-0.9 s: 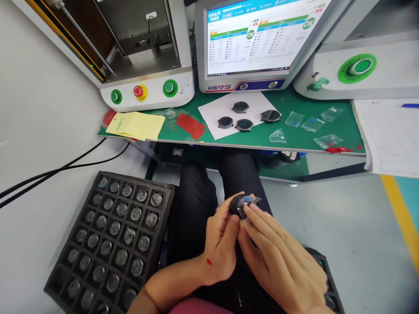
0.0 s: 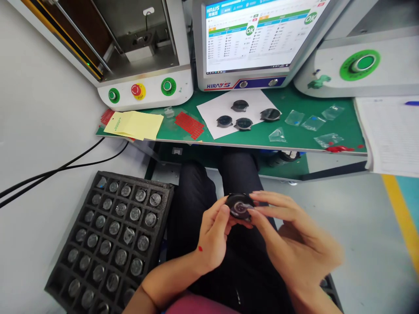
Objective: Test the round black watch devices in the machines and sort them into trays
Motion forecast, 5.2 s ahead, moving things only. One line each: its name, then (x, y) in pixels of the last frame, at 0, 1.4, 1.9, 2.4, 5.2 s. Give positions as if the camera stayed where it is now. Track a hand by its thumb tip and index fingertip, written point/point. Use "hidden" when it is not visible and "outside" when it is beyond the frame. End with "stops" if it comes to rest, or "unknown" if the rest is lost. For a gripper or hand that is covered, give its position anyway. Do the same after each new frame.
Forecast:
round black watch: (240, 206) (53, 288) (58, 289) (62, 279) (62, 279)
left hand: (230, 202)/(244, 203) (52, 282)/(54, 283) (65, 285)/(59, 287) (56, 283)/(58, 279) (270, 182)/(272, 184)

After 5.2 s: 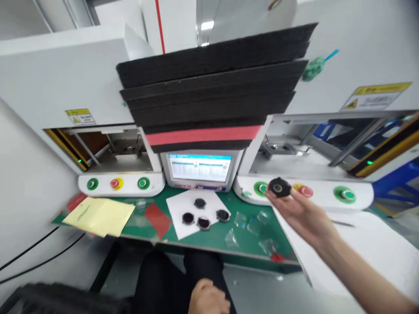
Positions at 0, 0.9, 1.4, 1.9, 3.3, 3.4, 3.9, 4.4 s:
round black watch: (280, 188) outside outside outside outside outside outside outside
right hand: (286, 179)/(273, 183) outside outside outside outside outside outside outside

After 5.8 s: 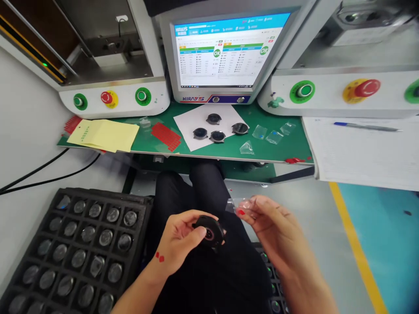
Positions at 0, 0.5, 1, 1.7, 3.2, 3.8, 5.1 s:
round black watch: (209, 233) (210, 270) (198, 262) (192, 256) (193, 235) (195, 225) (193, 254)
clear protective film: (241, 205) (223, 239) (233, 240) (224, 243) (215, 223) (215, 215) (221, 231)
small red sticker: (162, 259) (154, 305) (161, 298) (169, 290) (174, 270) (178, 256) (167, 279)
small red sticker: (241, 212) (225, 248) (237, 247) (224, 252) (300, 161) (290, 161) hidden
left hand: (211, 226)/(218, 219) (214, 260)/(223, 250) (204, 246)/(203, 258) (224, 250)/(223, 258) (216, 229)/(216, 239) (213, 220)/(215, 230) (198, 224)/(212, 239)
right hand: (255, 197)/(251, 202) (229, 247)/(235, 229) (239, 244)/(247, 234) (238, 253)/(246, 255) (301, 159)/(300, 163) (293, 162)/(289, 163) (235, 242)/(241, 248)

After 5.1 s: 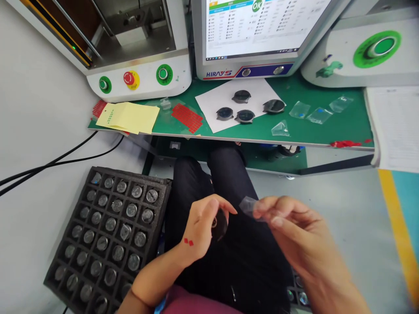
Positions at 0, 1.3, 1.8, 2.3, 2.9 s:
round black watch: (219, 224) (239, 202) (242, 188) (337, 150) outside
clear protective film: (249, 207) (239, 200) (240, 188) hidden hidden
small red sticker: (191, 243) (207, 250) (206, 236) (196, 204) hidden
left hand: (224, 197)/(236, 215) (230, 198)/(246, 191) (234, 190)/(243, 186) (228, 173)/(236, 174) (226, 114)/(230, 103)
right hand: (266, 217)/(272, 224) (246, 234)/(227, 222) (259, 212)/(239, 194) unknown

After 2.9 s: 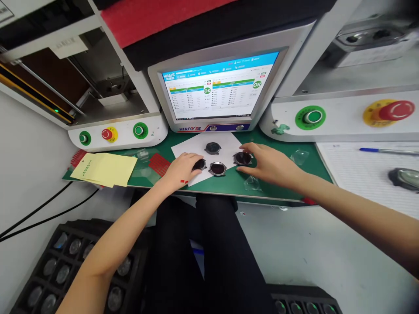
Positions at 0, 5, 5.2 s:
round black watch: (198, 164) (102, 89) (102, 89)
round black watch: (243, 158) (349, 39) (349, 39)
left hand: (201, 170)/(204, 159) (115, 113)/(118, 111) (160, 146)/(166, 150)
right hand: (238, 167)/(239, 152) (311, 65)/(319, 63) (217, 128)/(221, 129)

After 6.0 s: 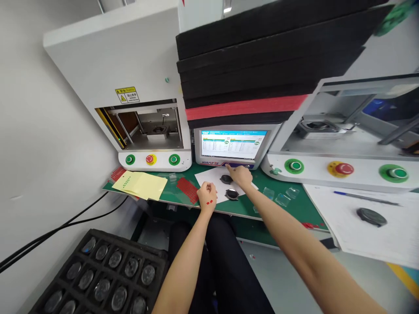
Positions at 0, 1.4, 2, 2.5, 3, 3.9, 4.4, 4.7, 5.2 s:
yellow sheet of green dot stickers: (141, 184) (141, 184) (144, 189) (137, 171) (196, 288) outside outside outside outside
left hand: (213, 183)/(214, 190) (172, 224)/(177, 225) (159, 204)/(161, 205) (136, 174)/(143, 175) outside outside outside outside outside
right hand: (229, 164)/(234, 167) (223, 258)/(232, 277) (219, 259)/(229, 280) (218, 260)/(230, 282) (216, 279)/(206, 261) outside/(171, 307) outside outside outside

